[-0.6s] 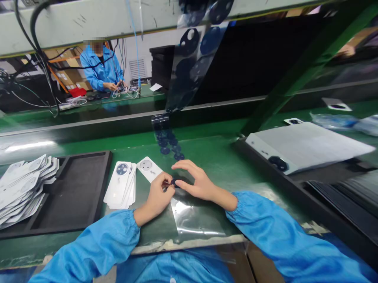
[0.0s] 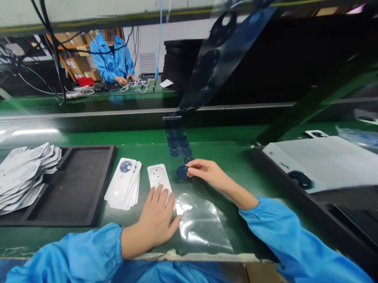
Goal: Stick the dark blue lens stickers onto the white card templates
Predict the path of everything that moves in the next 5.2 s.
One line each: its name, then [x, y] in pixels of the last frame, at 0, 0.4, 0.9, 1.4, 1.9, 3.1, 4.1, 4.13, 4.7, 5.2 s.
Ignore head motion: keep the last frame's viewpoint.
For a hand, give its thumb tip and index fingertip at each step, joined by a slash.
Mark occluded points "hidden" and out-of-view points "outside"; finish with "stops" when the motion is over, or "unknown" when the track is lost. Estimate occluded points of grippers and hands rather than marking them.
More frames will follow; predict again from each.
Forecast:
white card template: [159, 181] [156, 184] [156, 180] [157, 179] [157, 180] [127, 174] hidden hidden hidden hidden
stack of white cards with lens stickers: [123, 184] [123, 184] [123, 184] [123, 184] [123, 184] [123, 184] [158, 160] [159, 161] [156, 163] [191, 147]
dark blue round lens sticker: [184, 172] [163, 175] [161, 175] [161, 175] [161, 176] [128, 164] hidden hidden hidden hidden
left hand: [180, 214]/[175, 194] [177, 218]/[173, 198] [175, 213]/[172, 197] [176, 214]/[173, 197] [176, 215]/[172, 198] [134, 181]/[121, 168] [157, 171]/[133, 153] [159, 170]/[136, 152] [144, 153]/[143, 156] [165, 163]/[155, 150]
right hand: [187, 170]/[185, 168] [164, 172]/[166, 159] [161, 172]/[164, 172] [163, 173]/[164, 172] [164, 174]/[163, 175] [121, 159]/[128, 162] [175, 161]/[176, 155] [176, 161]/[178, 155] [174, 157]/[170, 153] [217, 169]/[215, 155]

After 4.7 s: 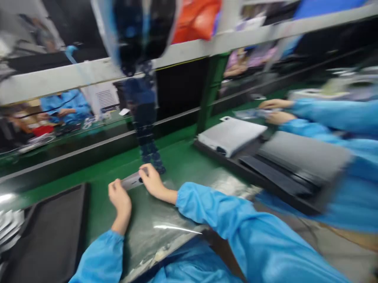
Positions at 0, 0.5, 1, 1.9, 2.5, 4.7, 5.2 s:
stack of white cards with lens stickers: [131, 182] [144, 158] [248, 167] [285, 160] [279, 159] hidden hidden
left hand: [117, 177]/[118, 180] [133, 178]/[123, 171] [237, 170]/[240, 171] [244, 169]/[248, 159] [243, 169]/[247, 158] unknown
right hand: [141, 170]/[138, 168] [167, 167]/[162, 157] [272, 185]/[270, 173] [304, 172]/[316, 154] [295, 171]/[307, 151] unknown

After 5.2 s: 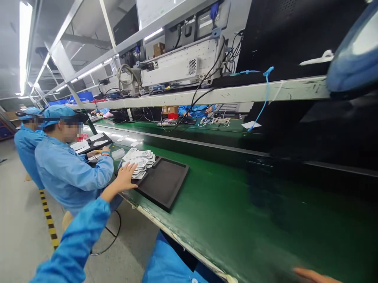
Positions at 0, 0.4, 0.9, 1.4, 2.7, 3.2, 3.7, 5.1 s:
clear strip of dark blue stickers: [263, 185] [263, 185] [263, 185] [263, 185] [263, 185] [263, 185] [263, 185] [269, 178]
stack of blank white card templates: [136, 167] [136, 167] [138, 164] [140, 164] [238, 200] [242, 199] [251, 210] [226, 180]
left hand: [139, 181]/[138, 168] [137, 173]/[140, 165] [136, 174]/[139, 167] [136, 172]/[137, 165] [248, 229]/[218, 196] [214, 217]/[210, 192] [245, 232]/[230, 201] [235, 184]/[216, 167]

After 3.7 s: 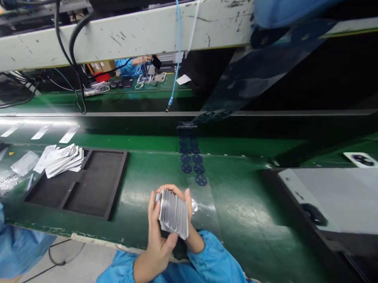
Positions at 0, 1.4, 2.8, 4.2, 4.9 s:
clear strip of dark blue stickers: [190, 151] [192, 146] [208, 158] [189, 150] [189, 150]
stack of blank white card templates: [173, 213] [160, 163] [162, 165] stops
left hand: [172, 230]/[158, 201] [168, 162]/[149, 152] [204, 214]/[197, 191] [171, 204]/[169, 186] [169, 203]/[169, 186]
right hand: [187, 187]/[163, 192] [193, 168]/[188, 164] [205, 189]/[199, 187] [164, 171]/[169, 169] [163, 171]/[166, 170]

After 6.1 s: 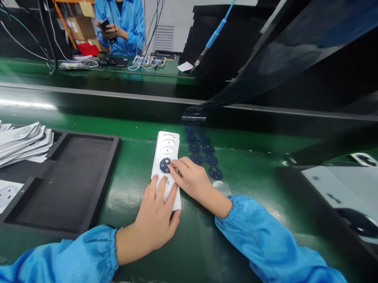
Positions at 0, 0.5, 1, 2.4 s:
white card template: [166, 181] [162, 178] [148, 177] [134, 179]
dark blue round lens sticker: [166, 165] [163, 162] [159, 163] [142, 162]
left hand: [175, 209]/[176, 186] [177, 207]/[170, 181] [170, 200]/[162, 175] [167, 187]/[168, 171]
right hand: [172, 165]/[172, 167] [195, 150]/[194, 155] [205, 174]/[201, 164] [196, 171]/[200, 163]

